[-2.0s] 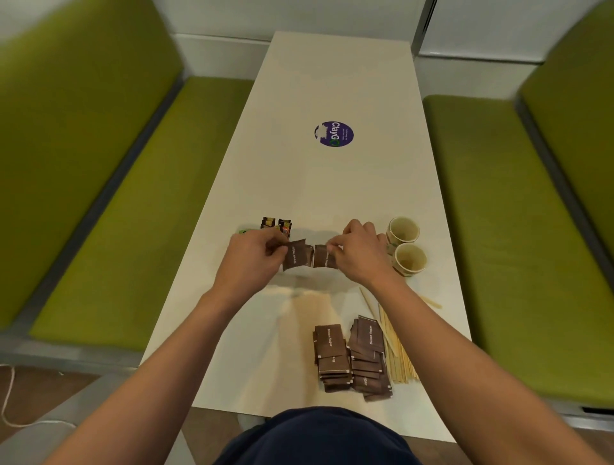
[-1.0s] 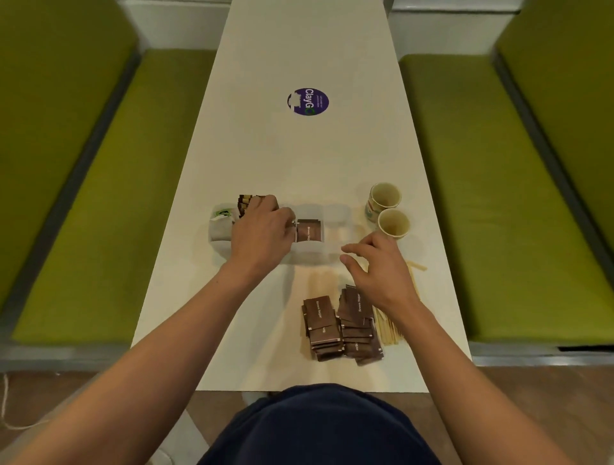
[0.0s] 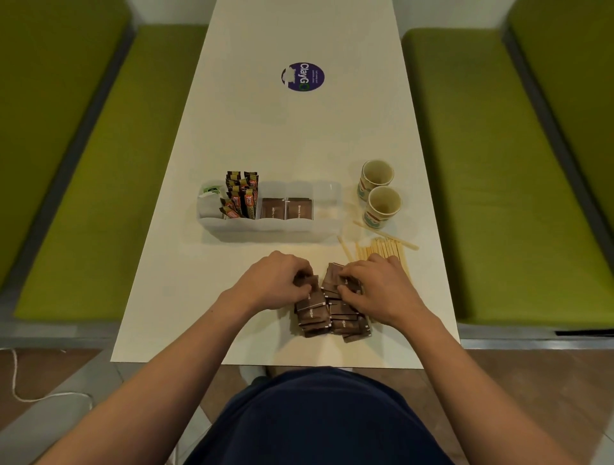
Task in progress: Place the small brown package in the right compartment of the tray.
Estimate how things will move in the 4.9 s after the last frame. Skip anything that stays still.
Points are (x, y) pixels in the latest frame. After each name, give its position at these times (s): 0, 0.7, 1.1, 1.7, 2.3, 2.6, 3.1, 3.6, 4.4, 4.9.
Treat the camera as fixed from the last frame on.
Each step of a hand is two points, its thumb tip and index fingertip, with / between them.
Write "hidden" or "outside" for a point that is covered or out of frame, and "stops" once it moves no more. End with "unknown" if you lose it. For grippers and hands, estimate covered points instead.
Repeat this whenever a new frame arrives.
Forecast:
brown sugar packet: (307, 284) (274, 192) (275, 205) hidden hidden hidden hidden hidden hidden hidden
brown sugar packet: (341, 274) (345, 244) (338, 240) (309, 193) (298, 207) hidden hidden hidden hidden hidden
brown sugar packet: hidden (306, 289) (306, 289) (306, 289) (306, 289) (306, 289) (307, 292) (304, 276) (275, 206) (275, 207)
brown sugar packet: hidden (336, 275) (336, 275) (336, 275) (336, 275) (336, 275) (333, 274) (337, 276) (331, 247) (308, 188)
left hand: (308, 285)/(311, 277) (263, 186)/(263, 181) (274, 201)/(275, 198) (257, 200)/(259, 200) (265, 217)/(267, 216) (282, 232)/(283, 229) (323, 304)/(317, 278) (302, 267)/(301, 267) (274, 193)/(273, 193) (268, 196)/(271, 193)
right hand: (339, 282)/(338, 272) (355, 248)/(350, 233) (353, 243)/(348, 232) (322, 185)/(318, 184) (306, 191)/(303, 187) (317, 210)/(315, 202) (330, 290)/(332, 271) (347, 271)/(343, 270) (342, 249)/(338, 241) (320, 179)/(315, 179)

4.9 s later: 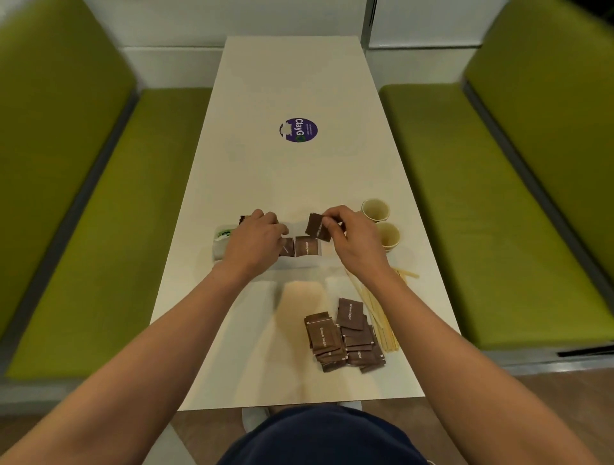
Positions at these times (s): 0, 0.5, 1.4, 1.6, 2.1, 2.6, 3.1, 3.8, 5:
brown sugar packet: (323, 335) (323, 335) (323, 335) (323, 335) (324, 333) (303, 273) (283, 243) (282, 243) hidden
brown sugar packet: (350, 314) (350, 314) (350, 314) (350, 314) (348, 312) (343, 286) (337, 269) (314, 228) hidden
left hand: (279, 236)/(281, 233) (284, 241)/(273, 254) (295, 268)/(296, 261) (319, 295)/(318, 288) (338, 346)/(332, 320) (305, 276)/(306, 270) (278, 234)/(283, 232) (274, 229)/(273, 227) (343, 334)/(334, 323)
right hand: (328, 218)/(323, 219) (315, 219)/(312, 224) (328, 250)/(326, 244) (340, 292)/(339, 283) (345, 323)/(342, 308) (355, 286)/(351, 283) (348, 272)/(344, 267) (322, 221)/(320, 221) (349, 316)/(344, 304)

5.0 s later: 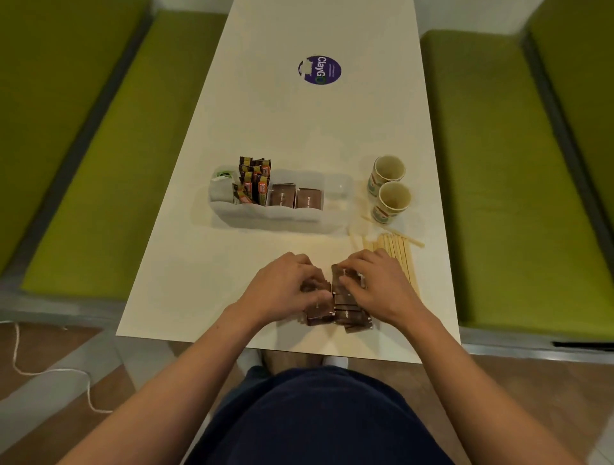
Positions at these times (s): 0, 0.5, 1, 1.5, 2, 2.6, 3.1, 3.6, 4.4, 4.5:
brown sugar packet: (316, 290) (316, 290) (305, 251) (283, 179) (287, 193) (280, 192) hidden hidden hidden hidden
brown sugar packet: (343, 277) (342, 274) (341, 245) (334, 230) (337, 219) (311, 192) (307, 195) hidden hidden hidden
brown sugar packet: hidden hidden hidden hidden hidden hidden hidden (315, 289) (316, 267) (310, 253)
brown sugar packet: hidden hidden (346, 285) (346, 285) (346, 285) (346, 285) (346, 285) (343, 284) (343, 269) (342, 259)
left hand: (332, 292)/(326, 281) (330, 297)/(326, 288) (301, 244)/(304, 239) (280, 167)/(283, 169) (288, 183)/(286, 177) (255, 196)/(257, 191) (278, 218)/(278, 215) (334, 301)/(325, 285) (316, 265)/(316, 257) (309, 250)/(309, 242)
right hand: (343, 275)/(340, 264) (344, 284)/(342, 276) (354, 249)/(351, 245) (350, 239)/(345, 230) (351, 222)/(348, 219) (322, 181)/(319, 184) (323, 195)/(319, 190) (344, 282)/(341, 271) (352, 268)/(349, 265) (354, 257)/(350, 255)

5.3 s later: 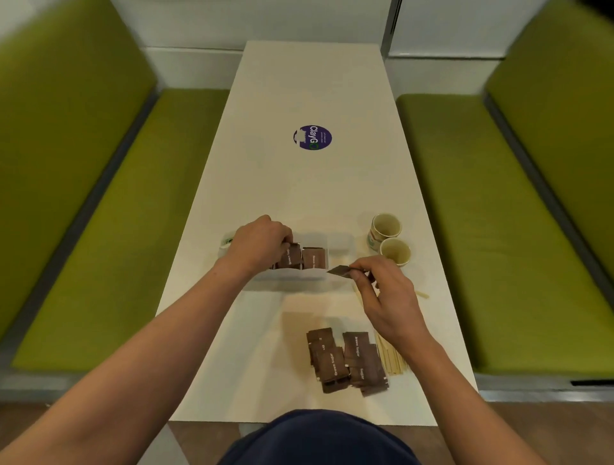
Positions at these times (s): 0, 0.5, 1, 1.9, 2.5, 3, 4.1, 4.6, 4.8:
brown sugar packet: (342, 271) (325, 246) (313, 256) hidden hidden hidden hidden hidden hidden
brown sugar packet: (332, 363) (332, 363) (332, 363) (335, 365) (336, 354) (295, 257) (290, 254) hidden hidden
brown sugar packet: (357, 345) (357, 345) (357, 345) (358, 348) (357, 347) (344, 297) (316, 246) (315, 257) hidden
left hand: (285, 239)/(291, 241) (287, 240)/(287, 235) (277, 258)/(280, 258) (353, 382)/(341, 351) (345, 353)/(341, 349) (295, 261)/(295, 257) (283, 246)/(282, 243) (297, 280)/(297, 273) (317, 310)/(316, 303)
right hand: (355, 273)/(352, 269) (338, 241)/(335, 240) (319, 244)/(315, 240) (355, 355)/(351, 332) (357, 350)/(348, 336) (353, 299)/(346, 290) (325, 234)/(322, 237) (325, 258)/(322, 253) (340, 297)/(335, 292)

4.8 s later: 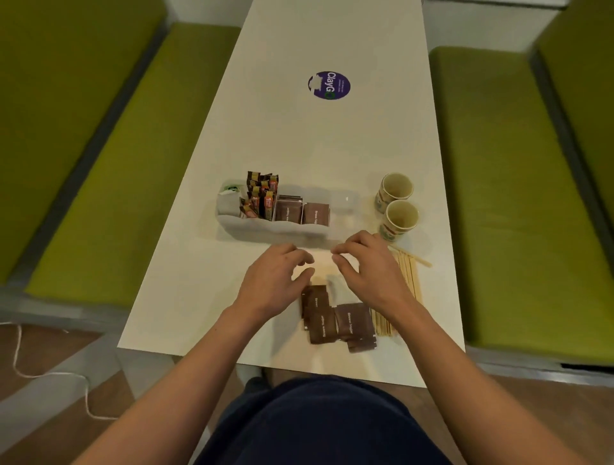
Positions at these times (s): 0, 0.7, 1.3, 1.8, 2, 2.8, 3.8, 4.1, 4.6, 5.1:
brown sugar packet: (322, 326) (324, 321) (316, 309) (308, 288) (294, 236) (289, 206) hidden hidden hidden hidden
brown sugar packet: (353, 321) (351, 320) (346, 305) (342, 284) (335, 263) (328, 199) (317, 214) hidden hidden hidden
brown sugar packet: hidden hidden hidden hidden (314, 307) (314, 307) (314, 307) (317, 307) (317, 300) (305, 255)
brown sugar packet: hidden hidden hidden hidden hidden (358, 313) (358, 313) (359, 312) (356, 305) (345, 263)
left hand: (312, 266)/(312, 259) (332, 333)/(333, 300) (323, 318)/(322, 296) (310, 285)/(318, 279) (291, 231)/(300, 224) (292, 194)/(297, 183) (324, 294)/(319, 273) (321, 317)/(320, 287) (318, 310)/(320, 288) (303, 257)/(303, 250)
right hand: (337, 255)/(333, 250) (347, 332)/(342, 300) (342, 324)/(344, 296) (349, 290)/(344, 280) (347, 270)/(340, 256) (339, 187)/(333, 187) (342, 275)/(338, 264) (350, 322)/(351, 284) (346, 312)/(348, 287) (348, 266)/(345, 260)

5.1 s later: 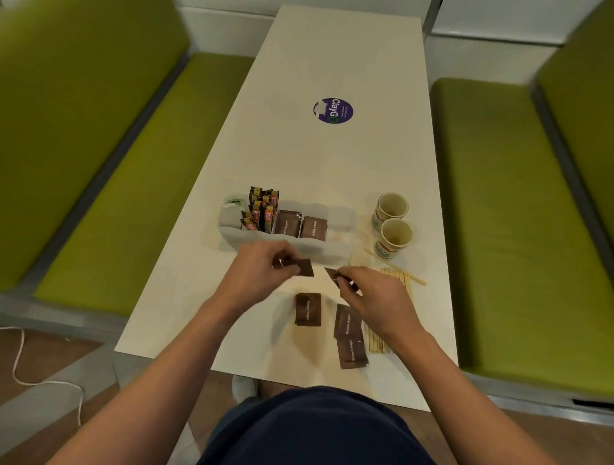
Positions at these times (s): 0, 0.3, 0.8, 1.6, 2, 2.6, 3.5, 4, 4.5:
brown sugar packet: (299, 267) (290, 211) (290, 222) (284, 220) hidden hidden hidden hidden hidden
brown sugar packet: (338, 276) (326, 249) (324, 225) (313, 226) (313, 226) hidden hidden hidden hidden
brown sugar packet: (308, 309) (308, 309) (308, 309) (308, 309) (308, 309) (311, 310) (285, 222) (291, 222) (290, 222)
brown sugar packet: (348, 321) (348, 321) (348, 321) (348, 321) (348, 321) (347, 319) (324, 256) (318, 216) (313, 225)
left hand: (298, 269)/(298, 262) (286, 202)/(289, 200) (288, 213)/(290, 209) (279, 231)/(281, 225) (307, 270)/(306, 258) (311, 318)/(309, 295) (277, 216)/(284, 212) (283, 213)/(289, 211) (281, 209)/(288, 199)
right hand: (341, 280)/(339, 274) (337, 261)/(331, 243) (332, 228)/(337, 220) (318, 212)/(321, 205) (333, 255)/(330, 250) (340, 330)/(346, 300) (337, 266)/(330, 249) (333, 211)/(329, 205) (318, 209)/(315, 210)

